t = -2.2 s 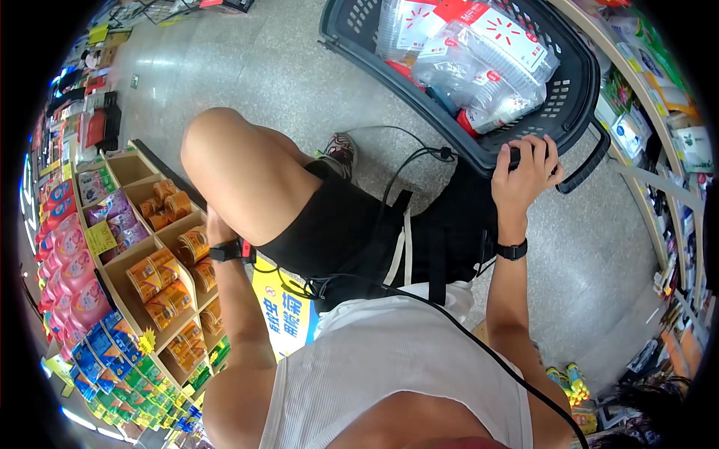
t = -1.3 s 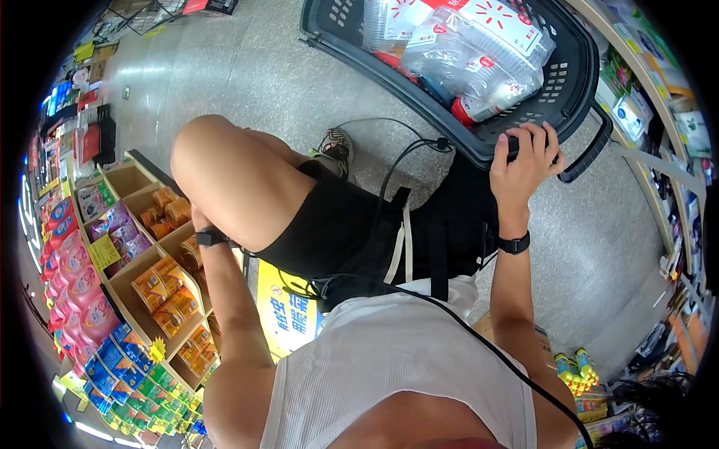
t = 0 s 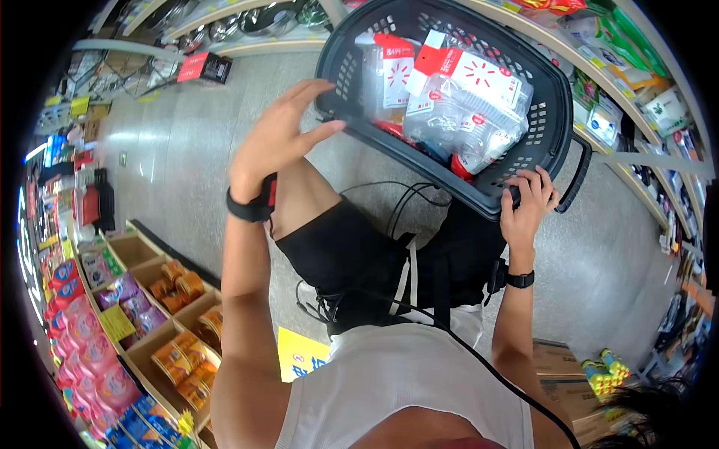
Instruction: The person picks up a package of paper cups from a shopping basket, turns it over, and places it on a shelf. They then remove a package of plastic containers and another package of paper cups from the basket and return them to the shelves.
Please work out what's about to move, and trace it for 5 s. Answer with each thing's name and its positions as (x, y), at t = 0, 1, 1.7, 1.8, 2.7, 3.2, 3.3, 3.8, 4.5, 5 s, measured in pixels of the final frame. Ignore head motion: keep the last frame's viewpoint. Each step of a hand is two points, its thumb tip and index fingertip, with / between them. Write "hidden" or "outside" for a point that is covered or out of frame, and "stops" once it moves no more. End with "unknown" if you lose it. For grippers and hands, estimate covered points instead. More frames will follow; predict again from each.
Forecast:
clear plastic container pack with red and white label: (389, 76) (392, 78) (417, 11) (447, 11) (403, 132) (378, 100) (385, 102) (400, 124) (295, 91) (289, 78)
left hand: (336, 121)/(331, 81) (383, 71)/(387, 51) (374, 39)/outside (386, 49)/outside (369, 181)/(376, 141) (347, 147)/(334, 117) (355, 138)/(356, 117) (359, 150)/(361, 117) (274, 104)/(277, 95) (274, 89)/(270, 81)
right hand: (507, 188)/(512, 183) (510, 189)/(514, 185) (506, 190)/(514, 185) (500, 190)/(513, 182) (390, 209)/(419, 166) (385, 176)/(419, 118) (386, 179)/(418, 117) (420, 154)/(426, 132) (391, 171)/(409, 144) (468, 149)/(486, 148)

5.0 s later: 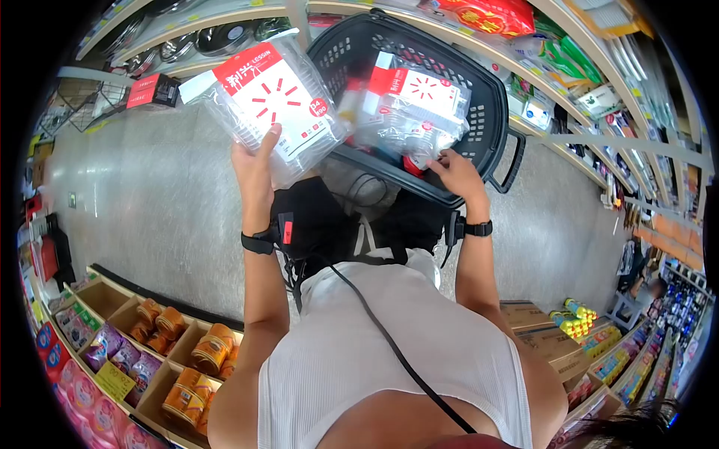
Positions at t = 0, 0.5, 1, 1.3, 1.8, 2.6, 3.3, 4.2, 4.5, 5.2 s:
clear plastic container pack with red and white label: (273, 107) (339, 84) stops
white and red pack of paper cups: (425, 155) (434, 149) (445, 136) (470, 128) (421, 152) (410, 138) (415, 121) (418, 116) (421, 115) (422, 86)
left hand: (276, 123)/(262, 113) (351, 163)/(336, 124) (352, 174)/(347, 138) (364, 176)/(351, 131) (367, 193)/(365, 158) (390, 186)/(387, 166) (398, 161)/(396, 146) (402, 161)/(402, 141) (403, 161)/(401, 140) (395, 150)/(388, 113)
right hand: (430, 158)/(442, 154) (461, 131)/(467, 124) (470, 124)/(473, 134) (513, 141)/(505, 146) (550, 155)/(522, 154) (419, 189)/(420, 169) (429, 171)/(429, 147) (433, 166)/(435, 144) (433, 165)/(433, 143) (439, 171)/(443, 132)

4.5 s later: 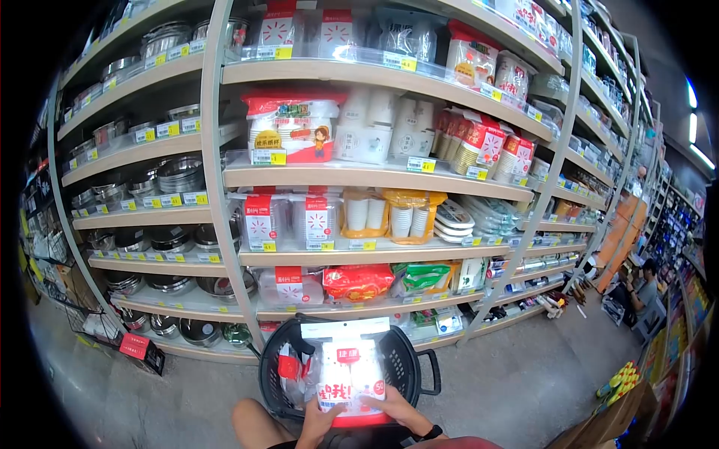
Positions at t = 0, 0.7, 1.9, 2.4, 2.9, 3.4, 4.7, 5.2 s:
white and red pack of paper cups: (349, 375) (334, 355) (632, 167) (622, 169) (577, 96) (532, 79) (516, 96) (513, 99)
left hand: (344, 404)/(338, 392) (326, 392)/(317, 375) (653, 185)/(620, 166) (620, 176)/(599, 166) (562, 91)/(546, 73) (531, 82)/(514, 73) unknown
right hand: (362, 398)/(359, 387) (349, 391)/(346, 373) (661, 191)/(649, 196) (642, 182)/(635, 174) (581, 95)/(576, 90) (540, 97)/(538, 89) (531, 110)/(532, 117) (527, 113)/(528, 118)

